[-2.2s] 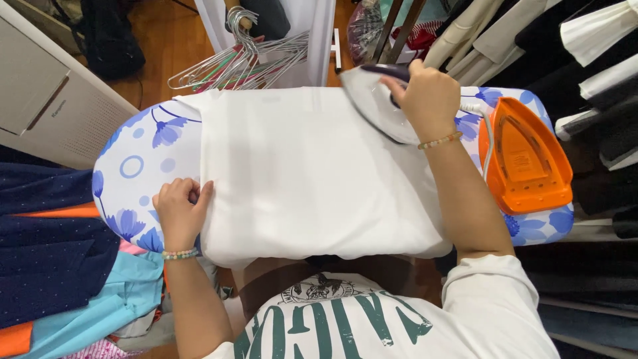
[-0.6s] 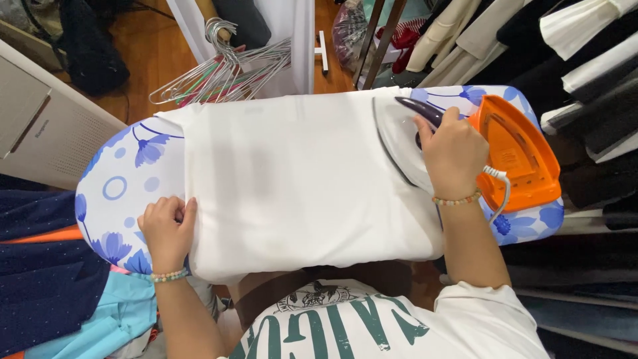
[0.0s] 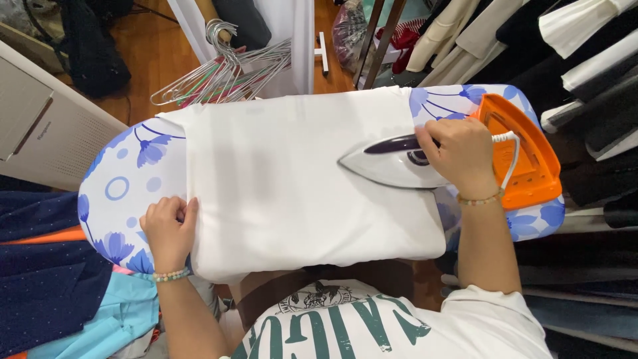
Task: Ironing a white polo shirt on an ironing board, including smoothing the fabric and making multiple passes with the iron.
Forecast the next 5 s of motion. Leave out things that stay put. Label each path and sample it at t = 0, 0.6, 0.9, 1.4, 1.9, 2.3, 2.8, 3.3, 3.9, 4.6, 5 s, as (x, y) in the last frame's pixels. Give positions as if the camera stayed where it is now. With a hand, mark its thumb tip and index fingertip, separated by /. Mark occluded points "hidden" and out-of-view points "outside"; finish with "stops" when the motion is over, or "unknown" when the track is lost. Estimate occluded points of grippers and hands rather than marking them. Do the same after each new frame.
white and purple iron: (404, 160) (415, 158) (411, 172) (407, 182) (402, 188) (401, 193) (395, 192) (381, 201) (370, 209) (388, 125) (377, 167)
right hand: (415, 127)/(435, 147) (443, 125)/(450, 147) (436, 138)/(444, 157) (427, 149)/(437, 166) (428, 160)/(433, 177) (429, 165)/(434, 179) (425, 164)/(432, 180) (407, 175)/(414, 184) (389, 187)/(398, 192) (411, 88)/(418, 109) (402, 135)/(411, 151)

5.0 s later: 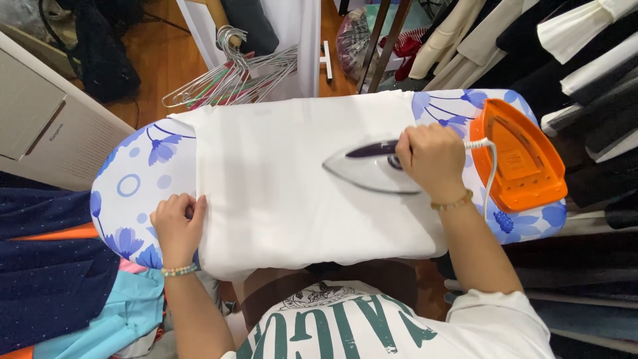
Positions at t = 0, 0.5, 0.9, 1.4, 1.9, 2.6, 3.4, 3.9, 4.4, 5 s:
white and purple iron: (381, 165) (377, 205) (379, 142) (370, 124) (365, 133) (362, 141) (338, 209) (348, 158) (332, 196) (358, 166)
right hand: (406, 134)/(414, 149) (395, 183)/(407, 193) (400, 106)/(411, 125) (386, 88)/(397, 106) (382, 96)/(392, 116) (376, 106)/(392, 127) (348, 189)/(364, 193) (361, 128)/(378, 141) (343, 172)/(360, 177) (375, 133)/(390, 148)

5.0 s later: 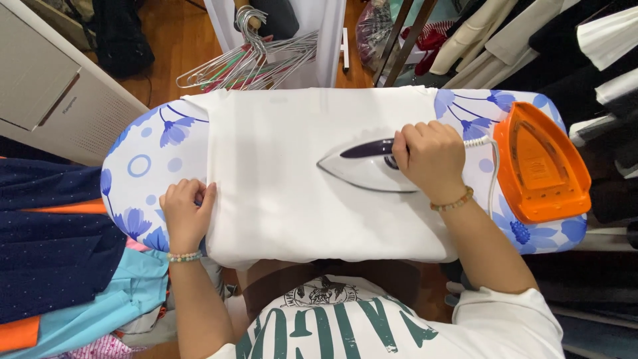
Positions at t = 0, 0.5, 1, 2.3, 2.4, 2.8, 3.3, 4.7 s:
white and purple iron: (375, 165) (379, 201) (381, 154) (356, 187) (346, 178) (312, 151) (301, 172) (285, 192)
left hand: (213, 184)/(206, 199) (213, 184)/(206, 200) (214, 184)/(206, 199) (214, 185)/(207, 200) (213, 184)/(207, 199) (214, 184)/(208, 199) (213, 184)/(206, 199) (196, 187)/(191, 204)
right hand: (395, 132)/(410, 149) (402, 181)/(414, 192) (403, 118)/(417, 133) (371, 157)/(384, 166) (358, 147)/(372, 156) (316, 115)/(332, 126) (301, 136)/(319, 143) (274, 161)/(293, 163)

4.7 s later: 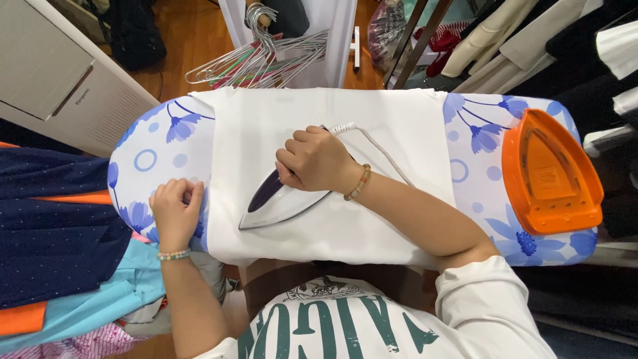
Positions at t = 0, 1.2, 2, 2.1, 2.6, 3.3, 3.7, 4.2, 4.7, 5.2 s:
white and purple iron: (286, 192) (276, 146) (270, 158) (267, 176) (283, 128) (279, 197) (280, 222) (295, 190) (325, 150) (350, 219)
left hand: (200, 184)/(194, 199) (215, 222)/(206, 232) (215, 223)/(206, 232) (216, 223)/(205, 232) (215, 223)/(206, 232) (186, 205)/(189, 212) (210, 174)/(208, 162) (224, 180)/(206, 160) (220, 181)/(206, 161) (218, 182)/(207, 162)
right hand: (276, 162)/(296, 164) (246, 142)/(281, 129) (242, 160)/(273, 138) (241, 182)/(271, 155) (258, 122)/(294, 108) (254, 201)/(290, 179) (256, 236)/(291, 207) (280, 193)/(309, 164) (312, 144)/(346, 132) (342, 234)/(372, 205)

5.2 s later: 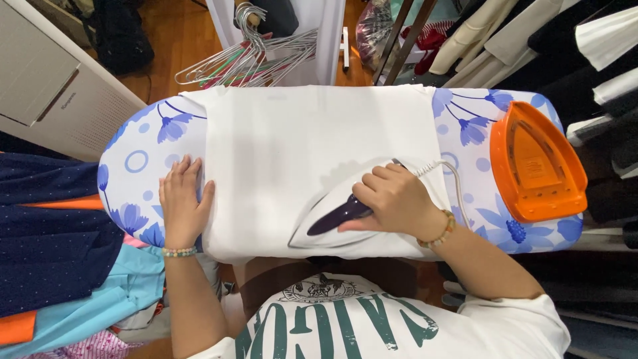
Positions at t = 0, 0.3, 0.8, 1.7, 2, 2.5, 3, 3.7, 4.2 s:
white and purple iron: (346, 213) (354, 199) (390, 190) (422, 200) (419, 212) (409, 178) (387, 213) (386, 185) (381, 193)
left hand: (212, 182)/(200, 162) (250, 192)/(243, 162) (283, 193)/(278, 166) (267, 188)/(258, 162) stops
right hand: (339, 228)/(367, 199) (351, 204)/(384, 184) (385, 191)/(421, 178) (419, 199)/(458, 194) (417, 211)/(456, 204) (404, 168)/(446, 169) (380, 220)/(417, 210) (375, 183)/(414, 179) (374, 194)/(411, 185)

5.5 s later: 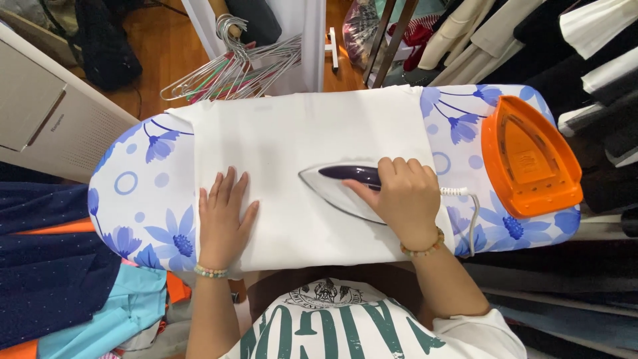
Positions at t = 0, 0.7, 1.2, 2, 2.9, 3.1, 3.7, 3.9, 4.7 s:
white and purple iron: (359, 188) (344, 194) (336, 216) (377, 214) (397, 202) (399, 191) (408, 202) (412, 195) (404, 157)
left hand: (256, 201)/(246, 176) (246, 198)/(232, 174) (245, 199)/(231, 173) (252, 204)/(239, 179) stops
right hand: (347, 183)/(385, 183) (328, 189)/(367, 187) (326, 222)/(361, 203) (370, 218)/(407, 201) (390, 202)/(429, 194) (392, 185)/(433, 185) (401, 194)/(443, 196) (407, 185)/(448, 190) (399, 143)/(438, 144)

